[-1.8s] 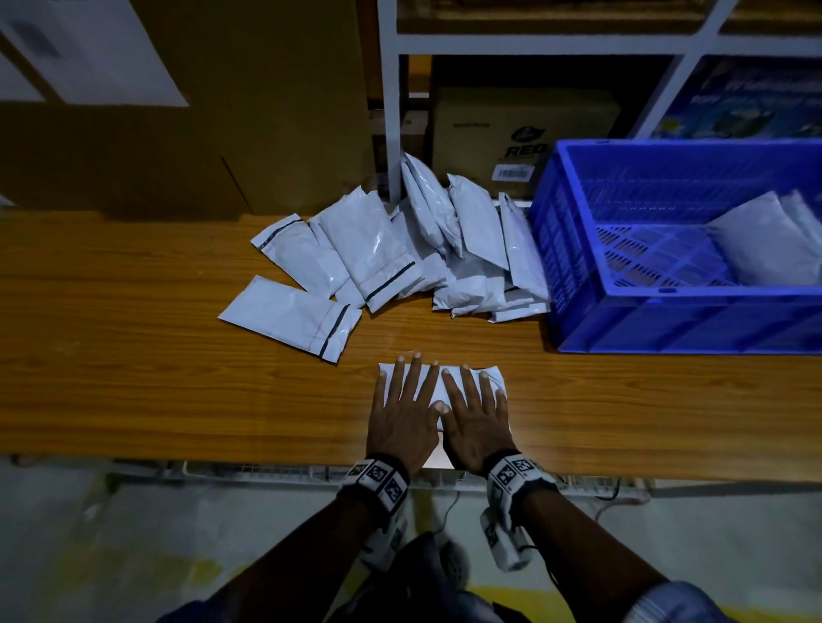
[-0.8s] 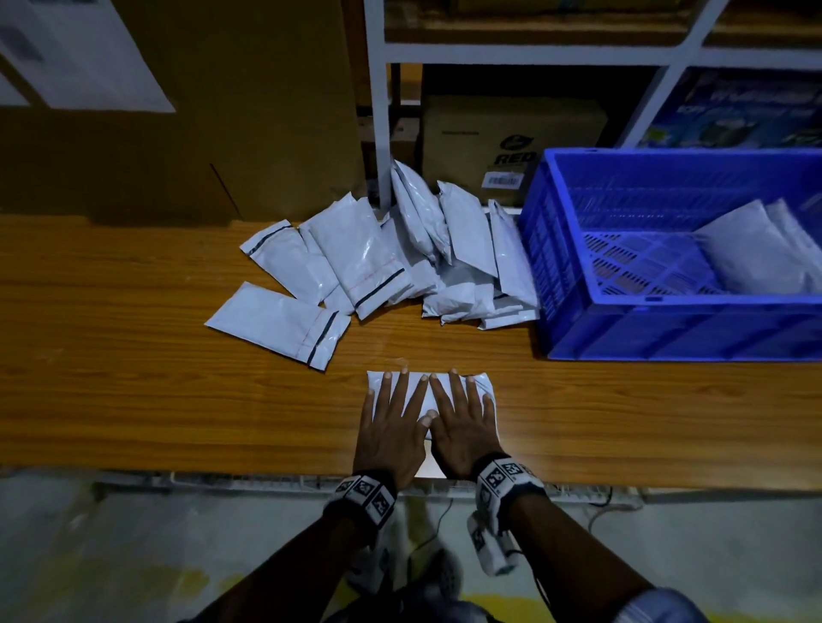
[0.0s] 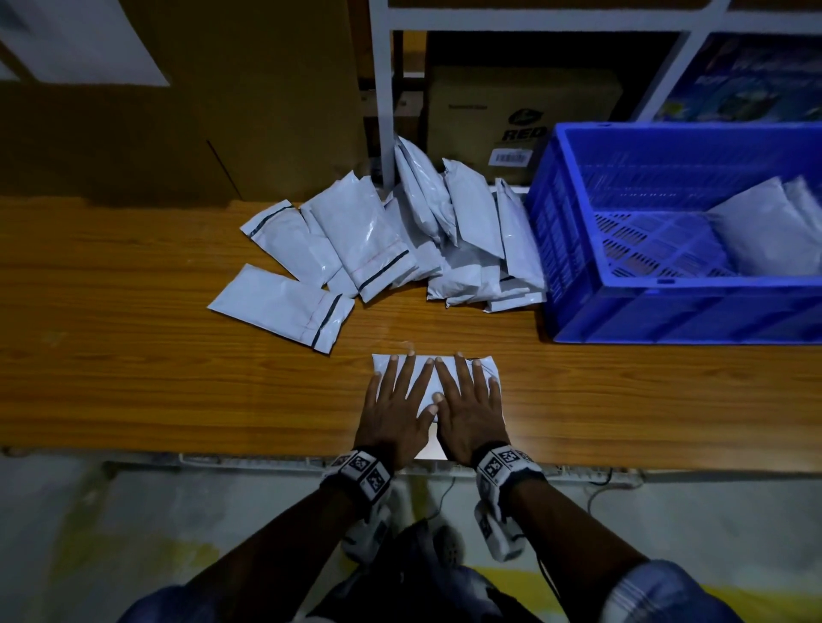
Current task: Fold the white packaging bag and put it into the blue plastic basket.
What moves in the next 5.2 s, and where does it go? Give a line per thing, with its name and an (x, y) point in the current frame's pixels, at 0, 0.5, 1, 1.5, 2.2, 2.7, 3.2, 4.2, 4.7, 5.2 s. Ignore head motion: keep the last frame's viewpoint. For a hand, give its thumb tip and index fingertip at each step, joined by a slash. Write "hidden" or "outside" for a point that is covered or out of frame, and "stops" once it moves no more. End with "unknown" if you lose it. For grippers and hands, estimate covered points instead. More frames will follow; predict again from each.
white packaging bag: (435, 387) (434, 386) (436, 387) (436, 382) (431, 351) (504, 224) (712, 150) (751, 235) (754, 246) (746, 237)
left hand: (433, 402)/(426, 359) (424, 399)/(420, 358) (424, 398)/(421, 358) (427, 417)/(421, 357) (395, 380)/(410, 327) (467, 239)/(503, 181) (692, 145)/(729, 117) (751, 215)/(771, 200) (752, 227)/(747, 218) (778, 185)/(766, 180)
right hand: (442, 397)/(442, 359) (440, 391)/(441, 354) (439, 393)/(439, 356) (433, 397)/(438, 358) (441, 374)/(420, 329) (527, 257)/(519, 182) (737, 192)/(748, 135) (762, 224)/(748, 232) (777, 218)/(763, 229) (813, 177)/(804, 185)

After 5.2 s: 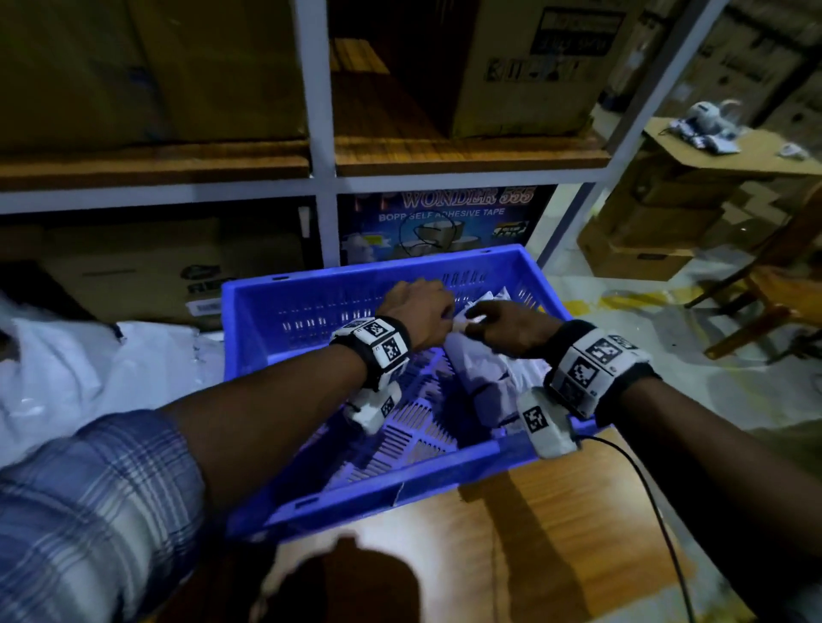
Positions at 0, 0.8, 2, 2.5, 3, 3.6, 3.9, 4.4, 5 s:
left hand: (453, 325)/(448, 316) outside/(6, 543) outside outside outside outside/(62, 621) outside/(55, 621) outside/(64, 617) outside/(51, 619)
right hand: (460, 329)/(468, 327) outside outside/(15, 438) outside outside outside outside/(72, 615) outside/(85, 611) outside/(95, 614)

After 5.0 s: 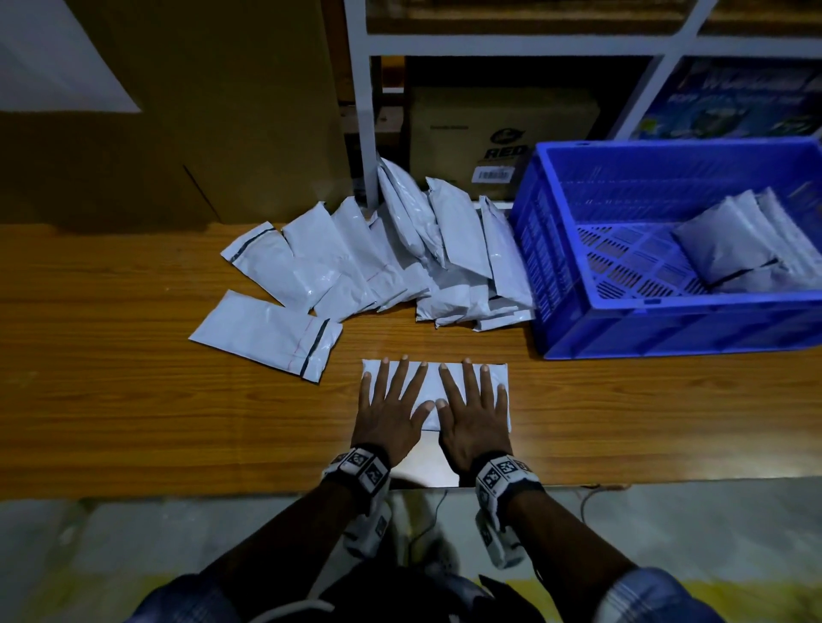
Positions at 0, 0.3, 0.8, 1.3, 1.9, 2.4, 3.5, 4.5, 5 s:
left hand: (427, 398)/(420, 361) (437, 408)/(427, 371) (417, 403)/(418, 363) (427, 399)/(422, 362) (436, 403)/(428, 365) (426, 402)/(428, 364) (427, 402)/(416, 364) (418, 396)/(398, 352) (394, 430)/(409, 408)
right hand: (445, 401)/(448, 365) (448, 401)/(448, 366) (434, 401)/(436, 366) (445, 397)/(442, 359) (453, 392)/(458, 360) (438, 401)/(438, 366) (441, 398)/(439, 364) (463, 375)/(455, 361) (466, 429)/(443, 378)

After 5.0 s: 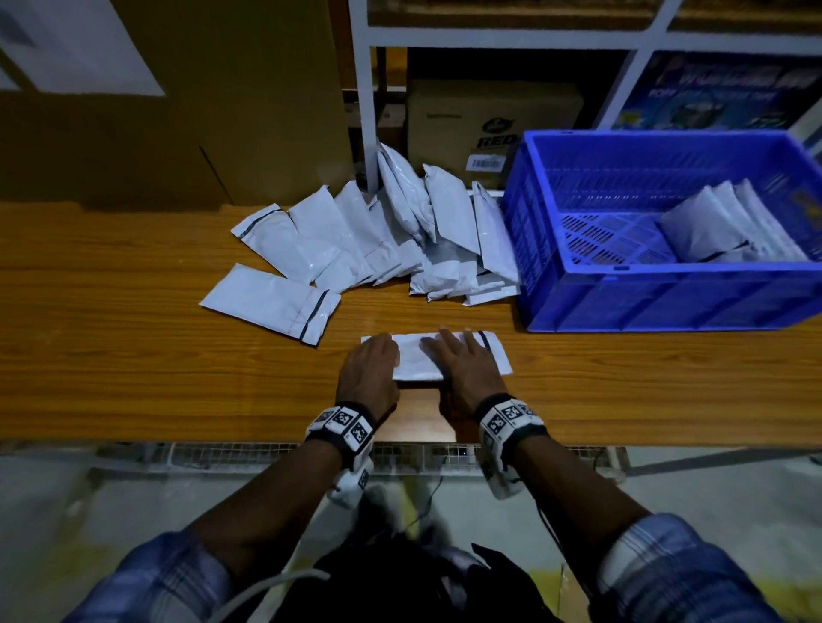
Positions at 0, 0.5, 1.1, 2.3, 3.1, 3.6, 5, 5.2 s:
left hand: (383, 388)/(397, 366) (415, 372)/(412, 337) (415, 371)/(411, 339) (422, 372)/(416, 343) (423, 375)/(416, 338) (419, 376)/(418, 344) (424, 392)/(414, 343) (420, 383)/(416, 345)
right hand: (450, 388)/(430, 342) (422, 384)/(424, 348) (430, 370)/(433, 341) (438, 377)/(428, 340) (443, 368)/(447, 339) (432, 371)/(431, 338) (444, 369)/(444, 339) (440, 370)/(443, 339)

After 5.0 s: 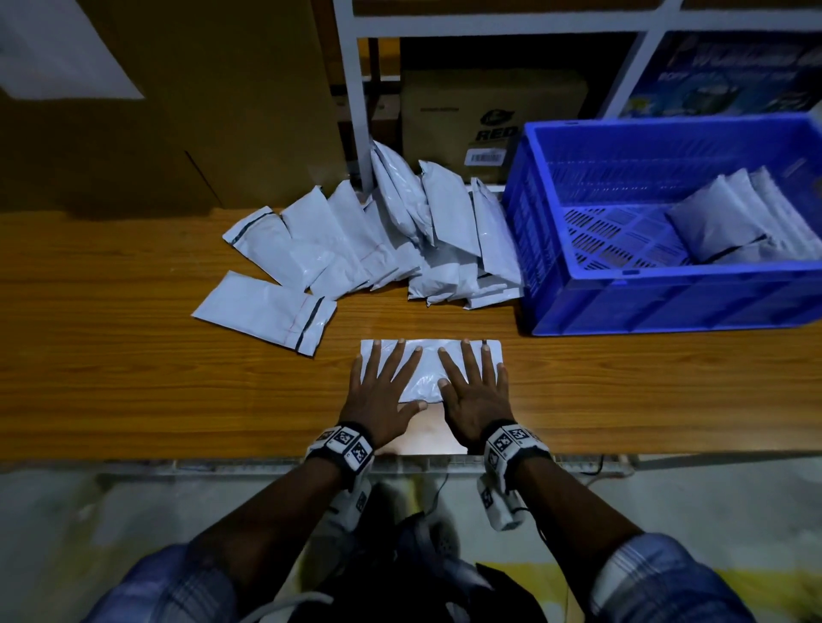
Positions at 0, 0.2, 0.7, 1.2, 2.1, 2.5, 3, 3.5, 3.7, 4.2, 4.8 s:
white packaging bag with black strip: (430, 370) (432, 369) (427, 352) (422, 256) (740, 153) (718, 211) (721, 229) (717, 231) (720, 232) (709, 228) (709, 228)
left hand: (425, 403)/(415, 352) (421, 394)/(417, 354) (416, 375)/(414, 330) (392, 280)/(409, 229) (706, 142)/(728, 136) (699, 192)/(708, 198) (704, 204)/(703, 203) (696, 223)/(698, 209) (692, 225)/(698, 209) (732, 169)/(723, 157) (488, 254)/(488, 216)
right hand: (446, 379)/(446, 348) (441, 381)/(444, 348) (445, 371)/(429, 326) (451, 282)/(429, 227) (737, 181)/(733, 170) (730, 213)/(728, 207) (724, 205)/(710, 213) (718, 215)/(705, 221) (715, 214)/(710, 227) (754, 164)/(748, 172) (497, 228)/(506, 192)

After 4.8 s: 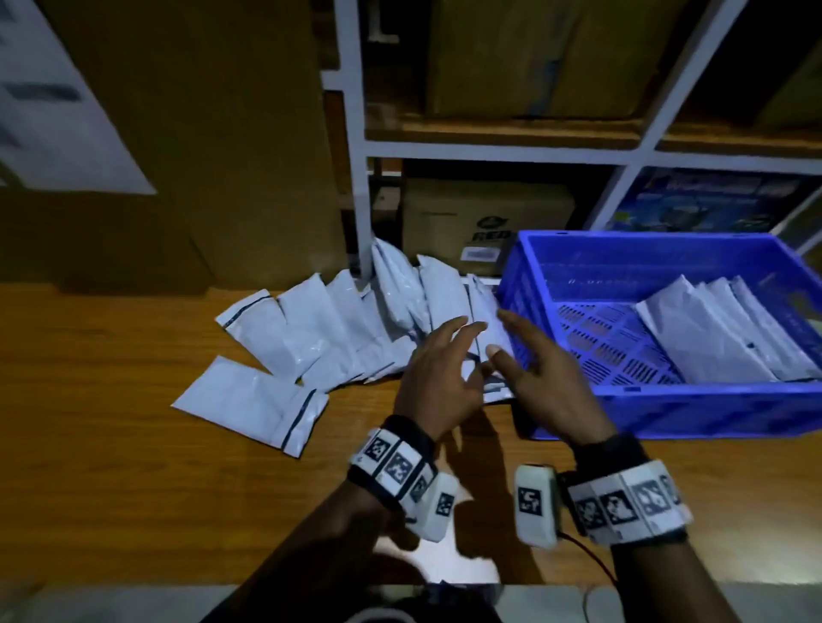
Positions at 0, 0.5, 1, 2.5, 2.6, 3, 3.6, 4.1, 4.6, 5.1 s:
white packaging bag: (446, 294) (446, 294) (443, 296) (428, 482) stops
left hand: (488, 365)/(488, 326) (405, 339)/(412, 304) (421, 330)/(431, 291) (426, 498)/(420, 453) (424, 497)/(420, 454) (419, 494)/(417, 452) (418, 498)/(418, 456) (424, 486)/(420, 450) (418, 493)/(421, 453) (419, 497)/(419, 455)
right hand: (499, 345)/(506, 307) (417, 331)/(445, 303) (445, 324)/(445, 315) (443, 524)/(440, 480) (443, 517)/(440, 475) (437, 494)/(438, 455) (435, 503)/(434, 460) (436, 485)/(436, 447) (436, 501)/(438, 460) (441, 495)/(440, 454)

